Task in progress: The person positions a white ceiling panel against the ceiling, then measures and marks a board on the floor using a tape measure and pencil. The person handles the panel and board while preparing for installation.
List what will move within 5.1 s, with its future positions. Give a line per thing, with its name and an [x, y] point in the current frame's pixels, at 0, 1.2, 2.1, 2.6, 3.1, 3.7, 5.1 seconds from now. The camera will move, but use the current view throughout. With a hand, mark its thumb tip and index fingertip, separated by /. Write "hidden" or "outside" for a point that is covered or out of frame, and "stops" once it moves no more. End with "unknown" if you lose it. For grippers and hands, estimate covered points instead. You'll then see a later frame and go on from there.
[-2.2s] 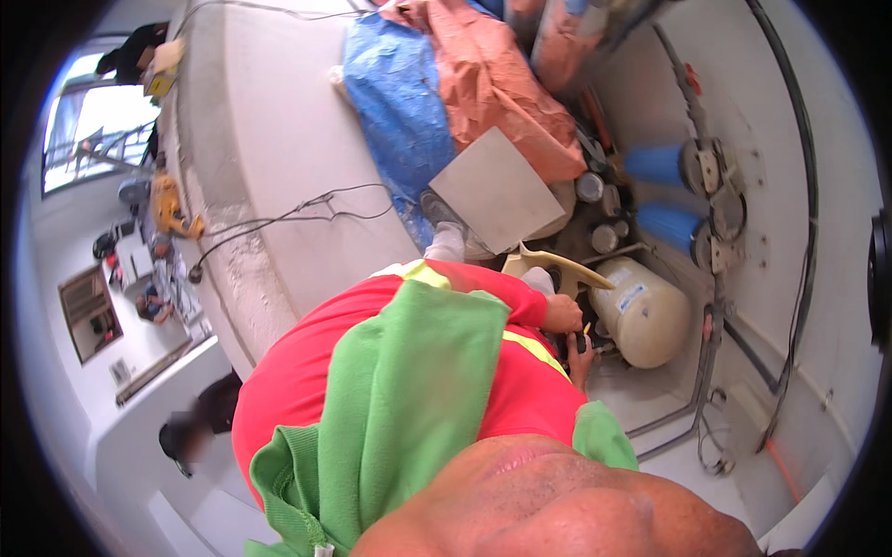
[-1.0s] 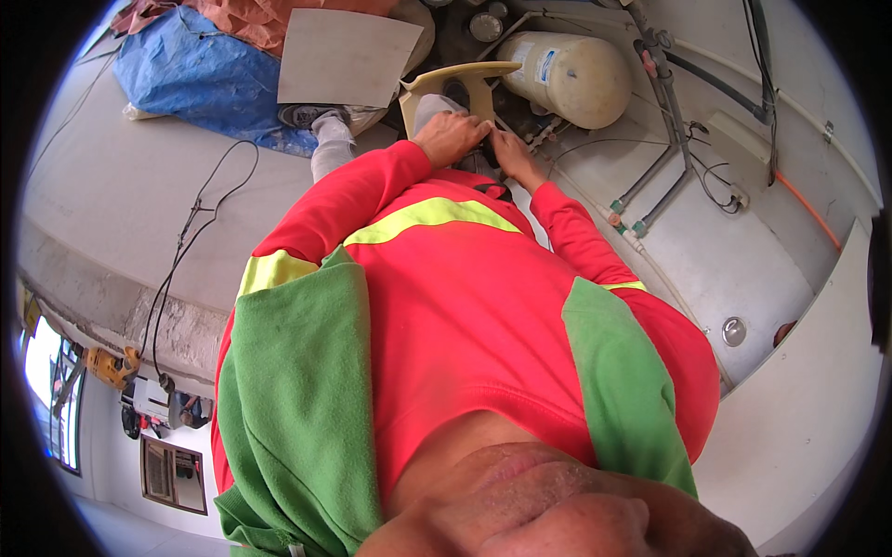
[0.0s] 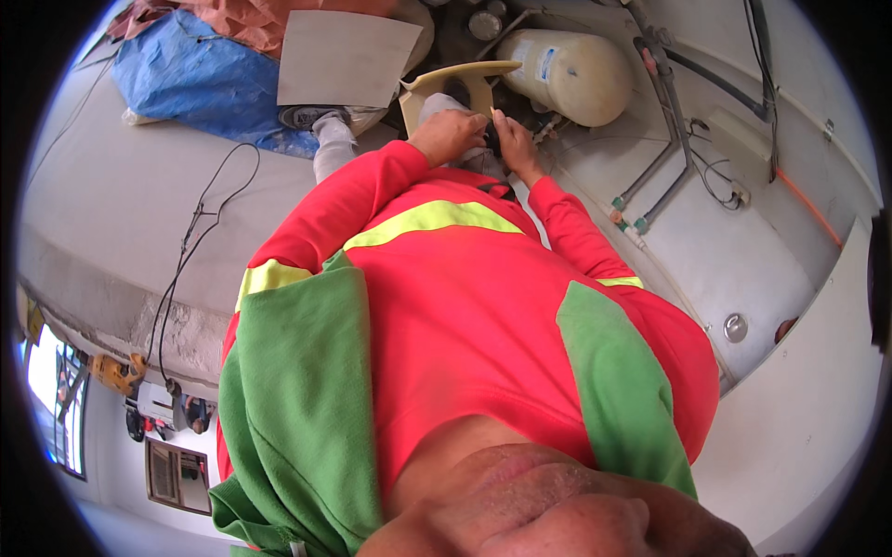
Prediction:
yellow pencil: [492, 113] [492, 139] [491, 136] [486, 144] [499, 168] [527, 115] [493, 101]
black tape measure: [492, 136] [491, 147] [494, 148] [484, 167] [504, 191] [515, 134] [481, 137]
left hand: [484, 144]/[477, 132] [481, 151]/[467, 137] [462, 149]/[461, 145] [475, 140]/[468, 132] [468, 158]/[469, 142] [467, 155]/[464, 141] [467, 133]/[462, 120]
right hand: [491, 116]/[487, 129] [478, 159]/[495, 151] [478, 154]/[490, 147] [479, 183]/[478, 155] [500, 204]/[488, 182] [499, 135]/[507, 118] [482, 106]/[471, 107]

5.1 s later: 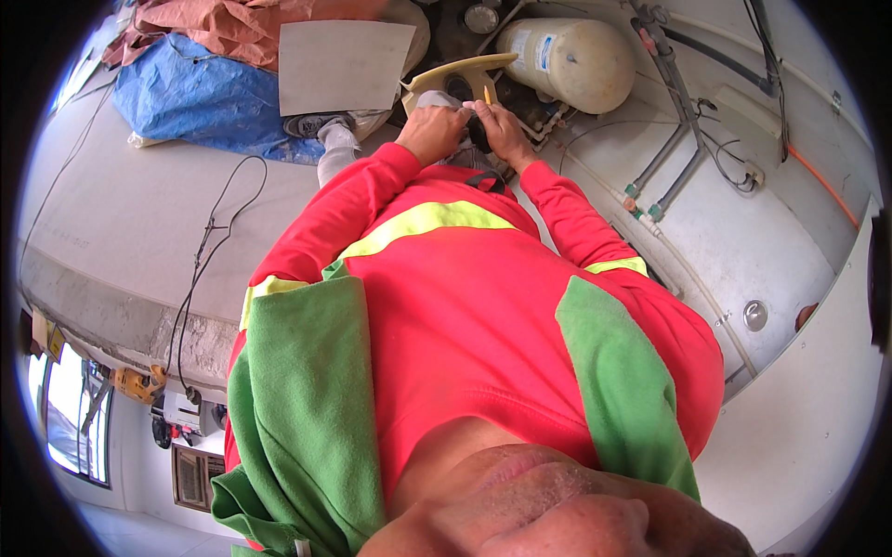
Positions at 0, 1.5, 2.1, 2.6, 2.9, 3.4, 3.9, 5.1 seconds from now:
square grey-white board: [343, 67] [343, 67] [343, 67] [343, 67] [343, 67] [343, 67] [343, 67] [361, 51]
yellow pencil: [486, 96] [491, 123] [495, 98] [485, 97] [489, 95] [474, 102] [510, 97] hidden
black tape measure: [478, 134] [488, 142] [481, 135] [479, 134] [482, 134] [479, 141] [496, 142] hidden
left hand: [462, 132]/[457, 118] [478, 141]/[465, 137] [465, 136]/[462, 123] [462, 130]/[462, 117] [462, 129]/[467, 113] [466, 133]/[468, 122] [460, 130]/[451, 123] [352, 82]/[351, 82]
right hand: [475, 103]/[466, 104] [473, 151]/[481, 141] [483, 112]/[471, 105] [475, 105]/[465, 108] [482, 106]/[466, 106] [466, 110]/[465, 119] [498, 114]/[495, 106] [477, 105]/[465, 88]

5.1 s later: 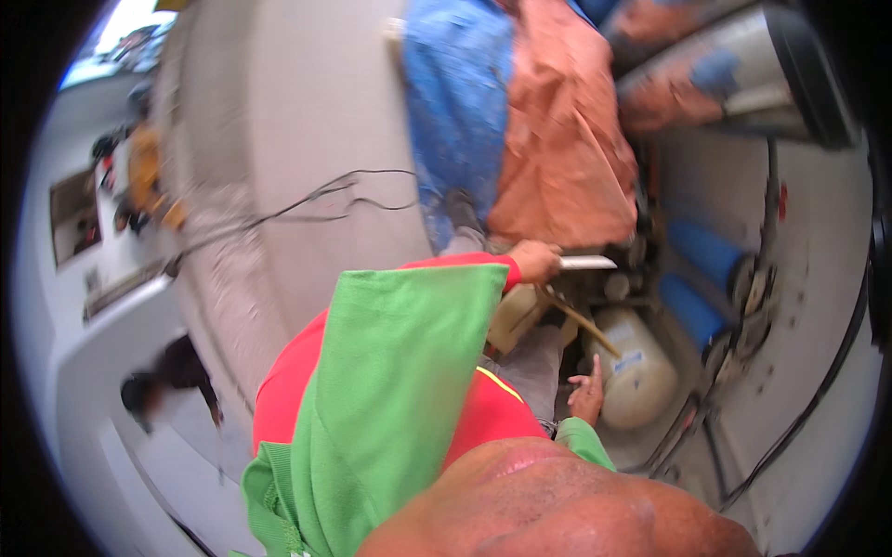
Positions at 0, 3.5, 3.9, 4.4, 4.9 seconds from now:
square grey-white board: [580, 262] outside outside hidden outside
right hand: [585, 380]/[589, 361] outside unknown

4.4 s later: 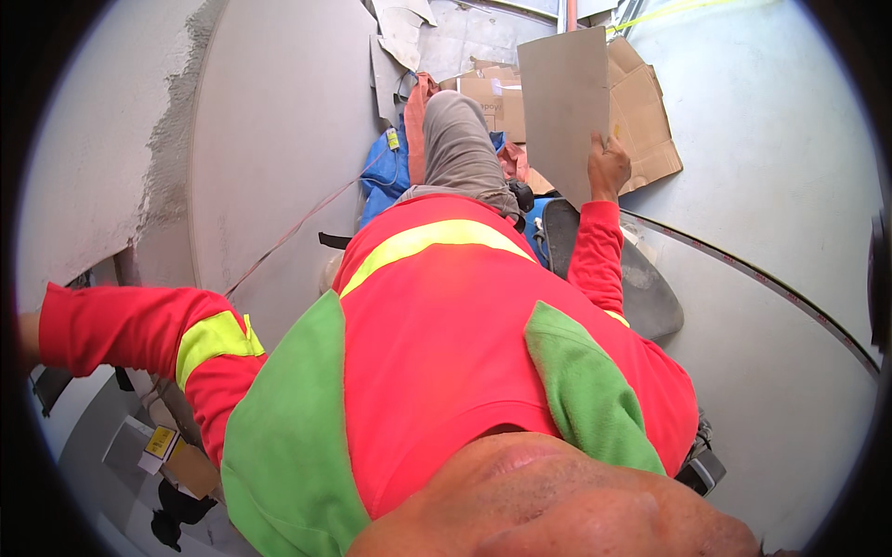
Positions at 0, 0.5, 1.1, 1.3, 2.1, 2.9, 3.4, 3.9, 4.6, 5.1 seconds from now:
square grey-white board: [564, 111] [535, 88] [561, 5] outside outside outside outside outside outside outside
yellow pencil: [571, 137] [571, 99] [594, 15] outside hidden hidden hidden hidden hidden [581, 12]
long silver metal channel: [562, 17] [562, 17] [562, 17] [562, 17] [562, 17] [562, 17] [562, 17] [562, 17] [582, 12] [585, 14]
right hand: [596, 134]/[597, 136] [556, 100]/[562, 106] [580, 12]/[584, 18] outside outside outside outside [558, 1]/[563, 3] [560, 4]/[567, 5] [573, 13]/[576, 13]

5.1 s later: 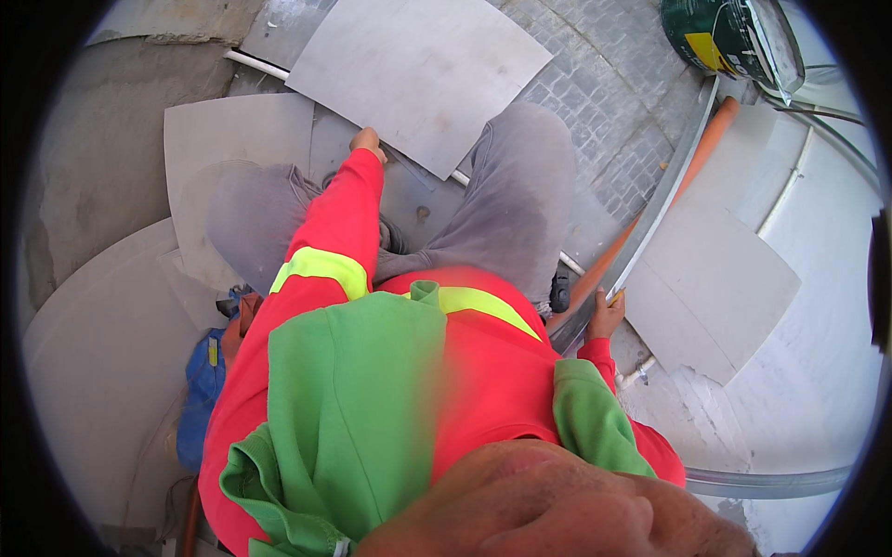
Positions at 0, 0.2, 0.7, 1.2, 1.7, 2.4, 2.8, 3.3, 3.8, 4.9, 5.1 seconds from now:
yellow pencil: [615, 297] [588, 325] [599, 252] [602, 144] [506, 106] [520, 135] [520, 136] [521, 137] [521, 137] hidden hidden
long silver metal channel: [658, 206] [645, 215] [600, 160] [585, 115] [466, 89] [450, 82] stops
left hand: [366, 128]/[365, 128] [368, 135]/[370, 130] [359, 120]/[358, 118] [345, 135]/[336, 135] [380, 108]/[376, 100] [420, 79]/[414, 43] [419, 84]/[414, 47] [421, 74]/[411, 44] [414, 44]/[395, 39] [422, 57]/[403, 36] [422, 54]/[405, 35]
right hand: [598, 288]/[609, 285] [573, 316]/[582, 313] [570, 301]/[580, 286] [575, 154]/[575, 140] [489, 118]/[487, 101] [526, 139]/[524, 124] [524, 141]/[524, 125] [516, 148]/[524, 127] [525, 142]/[527, 125] stops

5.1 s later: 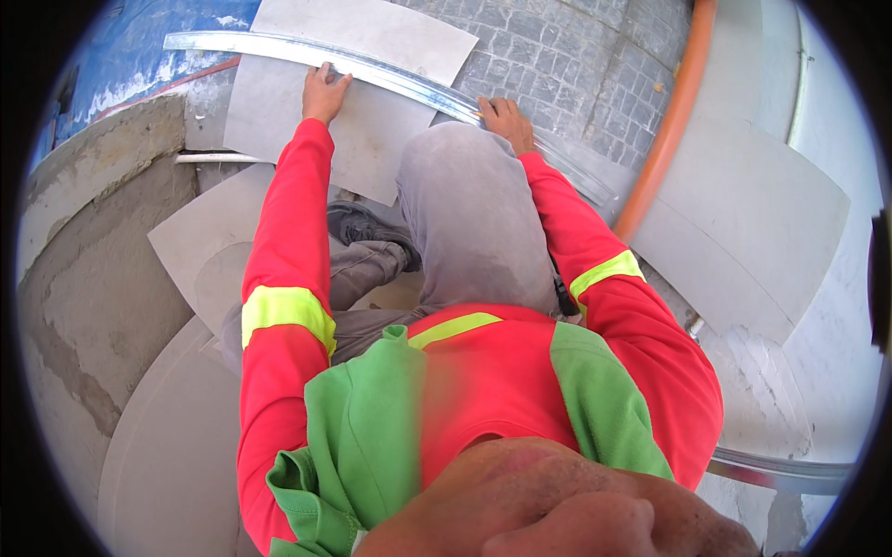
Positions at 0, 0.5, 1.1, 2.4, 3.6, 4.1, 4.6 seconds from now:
yellow pencil: hidden hidden [483, 113] [485, 117] [371, 32] [352, 33] [335, 34]
long silver metal channel: [407, 84] [406, 83] [400, 82] [396, 80] [381, 71] [363, 65] [412, 83]
left hand: [347, 75]/[324, 63] [346, 77]/[323, 65] [354, 86]/[331, 61] [349, 67]/[318, 62] [395, 110]/[391, 72] stops
right hand: [488, 116]/[480, 100] [488, 117]/[480, 102] [485, 116]/[482, 101] [494, 120]/[485, 104] [383, 39]/[372, 25] [277, 15]/[278, 16] [348, 26]/[342, 26]

